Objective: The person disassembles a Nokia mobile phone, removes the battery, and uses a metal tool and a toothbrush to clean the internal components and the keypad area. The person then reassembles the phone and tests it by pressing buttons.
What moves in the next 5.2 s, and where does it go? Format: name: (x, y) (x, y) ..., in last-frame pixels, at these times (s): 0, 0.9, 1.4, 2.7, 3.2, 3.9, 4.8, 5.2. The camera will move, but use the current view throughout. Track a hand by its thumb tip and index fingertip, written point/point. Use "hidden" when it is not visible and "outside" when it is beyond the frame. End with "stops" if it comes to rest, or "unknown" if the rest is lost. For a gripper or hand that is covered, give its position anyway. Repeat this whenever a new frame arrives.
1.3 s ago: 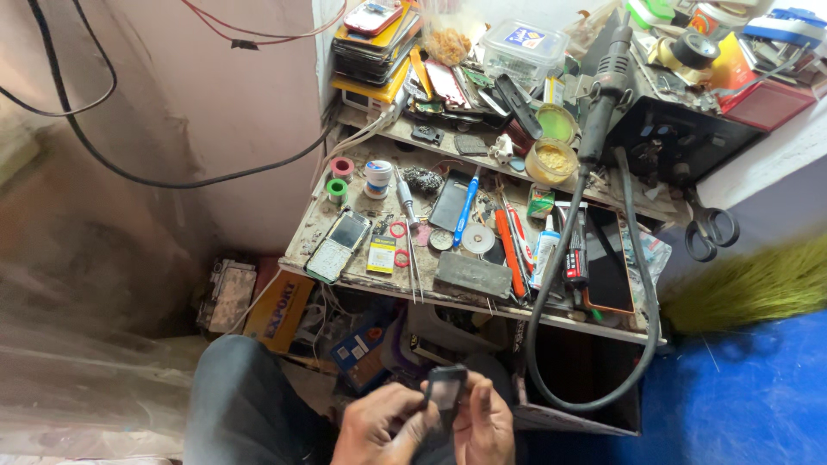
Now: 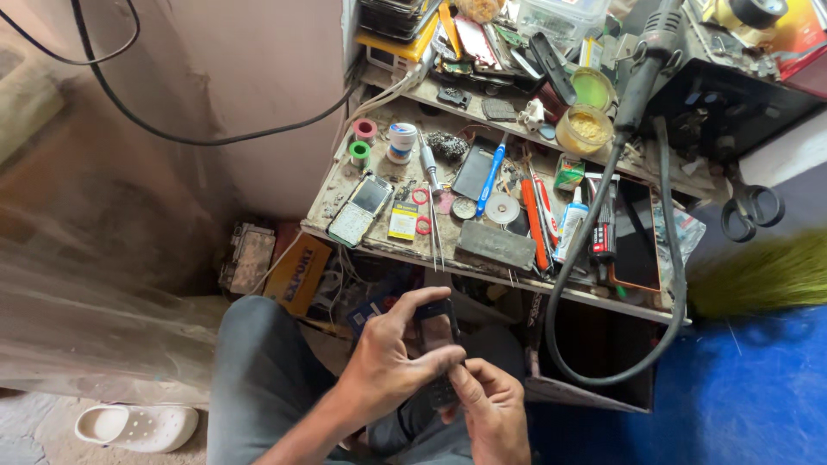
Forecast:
black phone front housing with keypad: (438, 351) (402, 331) (393, 338) (373, 331) (359, 328) (342, 322) (340, 323) (363, 324)
red and white toothbrush: (544, 207) (544, 207) (544, 207) (577, 201) (395, 331) (386, 367) (387, 363) (398, 350)
left hand: (448, 351)/(442, 299) (392, 299)/(435, 298) (365, 296)/(425, 296) (341, 296)/(387, 271) (314, 305)/(350, 263) (297, 305)/(333, 262) (292, 304)/(334, 258) (315, 301)/(359, 255)
right hand: (457, 370)/(445, 379) (409, 389)/(421, 356) (549, 203)/(558, 190) (573, 214)/(586, 217) (412, 371)/(397, 336) (402, 388)/(400, 384) (400, 387)/(394, 381) (414, 371)/(416, 376)

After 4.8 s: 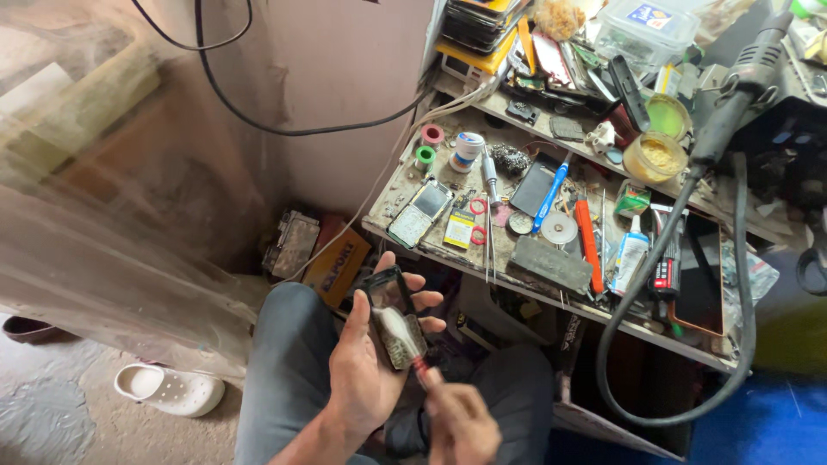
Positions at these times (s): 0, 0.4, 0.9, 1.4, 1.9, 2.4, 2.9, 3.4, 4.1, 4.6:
black phone front housing with keypad: (394, 319) (419, 323) (426, 322) (439, 324) (415, 317) (414, 316) (422, 315) (408, 313) (389, 313) (422, 337)
red and white toothbrush: (421, 367) (432, 356) (457, 345) (445, 351) (433, 370) (423, 377) (452, 340) (439, 359) (489, 358) (453, 362)
left hand: (353, 294)/(393, 255) (378, 293)/(420, 255) (389, 293)/(431, 260) (402, 290)/(446, 259) (376, 287)/(420, 251) (374, 284)/(417, 251) (383, 285)/(427, 254) (371, 282)/(411, 251) (345, 281)/(384, 250) (404, 312)/(406, 270)
right hand: (433, 392)/(428, 385) (447, 378)/(448, 384) (453, 396)/(467, 367) (453, 391)/(456, 366) (439, 398)/(437, 379) (425, 409)/(431, 380) (453, 387)/(457, 363) (443, 409)/(444, 376) (497, 400)/(496, 375) (412, 396)/(442, 371)

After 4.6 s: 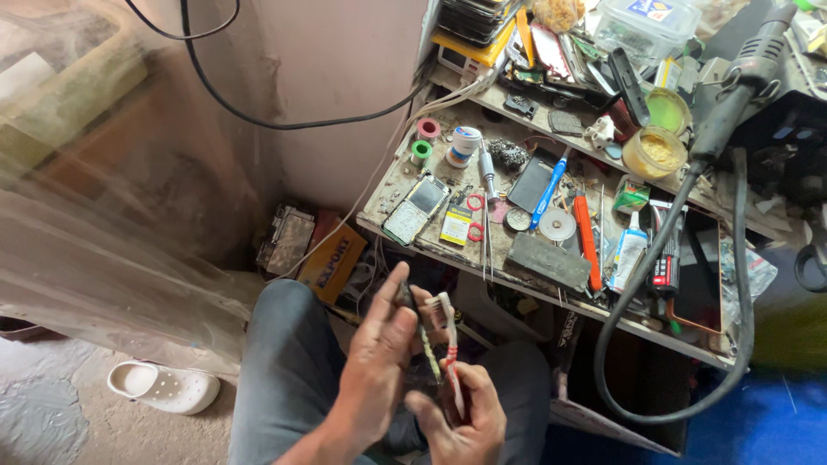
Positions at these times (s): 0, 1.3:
red and white toothbrush: (452, 360) (482, 345)
left hand: (403, 312)/(405, 268) (414, 324)/(442, 305)
right hand: (411, 395)/(442, 370) (459, 366)/(449, 370)

